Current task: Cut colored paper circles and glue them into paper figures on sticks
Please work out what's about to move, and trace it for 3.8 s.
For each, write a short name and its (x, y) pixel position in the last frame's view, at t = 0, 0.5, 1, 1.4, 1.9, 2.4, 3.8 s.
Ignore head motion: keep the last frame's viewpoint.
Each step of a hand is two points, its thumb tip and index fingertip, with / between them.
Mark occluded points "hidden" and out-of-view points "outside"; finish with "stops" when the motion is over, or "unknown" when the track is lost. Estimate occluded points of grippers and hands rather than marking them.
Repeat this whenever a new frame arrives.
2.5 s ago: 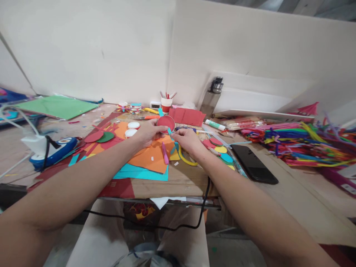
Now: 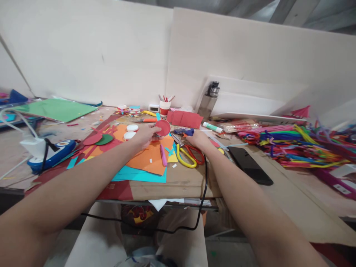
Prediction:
paper cup piece with red circle top: (162, 128) (159, 125) (154, 121) (155, 121) (155, 121) (156, 121) (158, 123)
blue hot glue gun: (187, 133) (195, 118) (182, 121) (179, 124) (178, 124) (178, 124) hidden
left hand: (164, 129)/(163, 127) (160, 125)/(158, 124) (155, 121)/(154, 121) (156, 122)/(155, 122) stops
right hand: (187, 138)/(188, 137) (191, 130)/(195, 124) (179, 134)/(177, 128) stops

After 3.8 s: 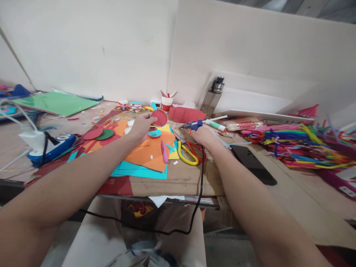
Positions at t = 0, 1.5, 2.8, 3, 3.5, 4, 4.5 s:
small teal paper strip: (171, 148) (171, 129) (170, 132) stops
left hand: (159, 118)/(158, 118) (166, 122)/(164, 120) (170, 126)/(165, 121) (171, 125)/(165, 121) (170, 123)/(166, 122) (172, 127)/(165, 122) (172, 129)/(167, 123)

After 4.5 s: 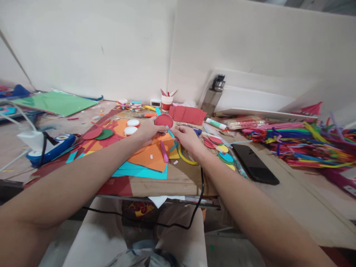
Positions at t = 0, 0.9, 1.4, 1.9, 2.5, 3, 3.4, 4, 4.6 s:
paper cup piece with red circle top: (164, 122) (161, 116) (160, 116) (160, 118) (159, 118) (163, 116) (162, 114) (160, 114) (163, 115)
blue hot glue gun: (197, 132) (197, 132) (190, 130) (200, 115) (184, 108) (183, 111) (184, 110) (181, 110) (188, 109)
small teal paper strip: (171, 133) (168, 127) (164, 127) (163, 129) (164, 126) (168, 126) (169, 124) (165, 123) (166, 125)
left hand: (172, 128)/(167, 123) (167, 122)/(163, 119) (164, 122)/(161, 119) (164, 124)/(162, 121) (160, 122)/(157, 120) (160, 115)/(163, 116) (158, 108)/(165, 112) (158, 105)/(168, 111) (160, 106)/(169, 113)
right hand: (170, 127)/(174, 135) (194, 115)/(193, 120) (189, 133)/(193, 135) (196, 126)/(196, 124) (183, 126)/(182, 117) (182, 128)/(181, 115) (182, 127)/(180, 117) (179, 127)/(179, 118) (182, 123)/(184, 112)

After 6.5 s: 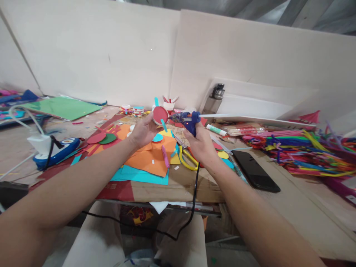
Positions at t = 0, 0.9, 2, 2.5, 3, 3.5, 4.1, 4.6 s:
paper cup piece with red circle top: (160, 116) (164, 120) (162, 119) (166, 122) (163, 120) (166, 123) (164, 121) (163, 119)
blue hot glue gun: (190, 120) (193, 119) (188, 120) (186, 121) (182, 123) (187, 120) (183, 123) (180, 125)
small teal paper strip: (164, 125) (166, 130) (164, 129) (166, 133) (164, 132) (167, 133) (164, 131) (163, 132)
left hand: (154, 109)/(162, 113) (159, 113)/(170, 116) (156, 111)/(168, 114) (160, 113)/(173, 118) (159, 111)/(171, 116) (161, 112)/(174, 120) (160, 112)/(171, 116) (159, 111)/(170, 113)
right hand: (185, 129)/(184, 121) (188, 128)/(186, 123) (182, 130)/(181, 129) (180, 131)/(179, 125) (177, 134)/(178, 124) (181, 129)/(180, 124) (178, 133)/(178, 124) (178, 135)/(177, 128)

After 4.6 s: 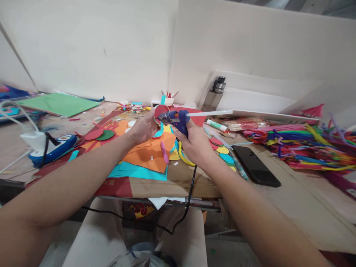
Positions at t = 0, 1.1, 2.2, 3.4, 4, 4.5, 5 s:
paper cup piece with red circle top: (161, 114) (138, 96) (142, 98) (163, 115) (164, 116) stops
blue hot glue gun: (179, 120) (198, 127) (202, 132) stops
teal paper circle with red backing: (157, 133) (157, 133) (155, 122) (171, 109) (171, 111) (173, 112) (168, 112)
small teal paper strip: (162, 128) (146, 105) (148, 108) hidden hidden hidden hidden
left hand: (157, 106)/(169, 107) (126, 86)/(143, 90) (134, 88)/(147, 94) (164, 119)/(173, 108) (165, 118)/(173, 112) (167, 115)/(173, 118) (168, 118)/(171, 116)
right hand: (176, 131)/(176, 123) (195, 131)/(197, 135) (161, 127)/(162, 117) (170, 125)/(172, 105) (169, 126)/(172, 104) (169, 126)/(172, 105) (185, 110)/(181, 112)

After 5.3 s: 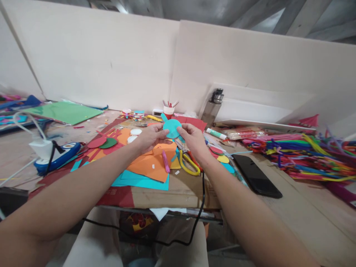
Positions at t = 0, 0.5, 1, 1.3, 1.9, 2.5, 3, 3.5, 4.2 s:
teal paper circle with red backing: (172, 129) (173, 131) (171, 131) (171, 132) (169, 130) (166, 130) stops
small teal paper strip: (177, 141) (177, 141) (178, 144) (177, 144) (173, 144) (167, 147) (162, 149) stops
left hand: (172, 130)/(174, 128) (173, 131)/(174, 130) (172, 131)/(174, 131) (168, 125)/(172, 131) (166, 122)/(167, 129) (160, 117)/(177, 128) (159, 118)/(173, 131) (157, 115)/(175, 127) (159, 118)/(174, 130)
right hand: (176, 127)/(176, 128) (177, 131)/(177, 129) (177, 127)/(176, 130) (173, 130)/(175, 132) (167, 139)/(171, 122) (164, 140)/(170, 120) (163, 140)/(171, 122) (163, 139)/(171, 123) (163, 141)/(170, 125)

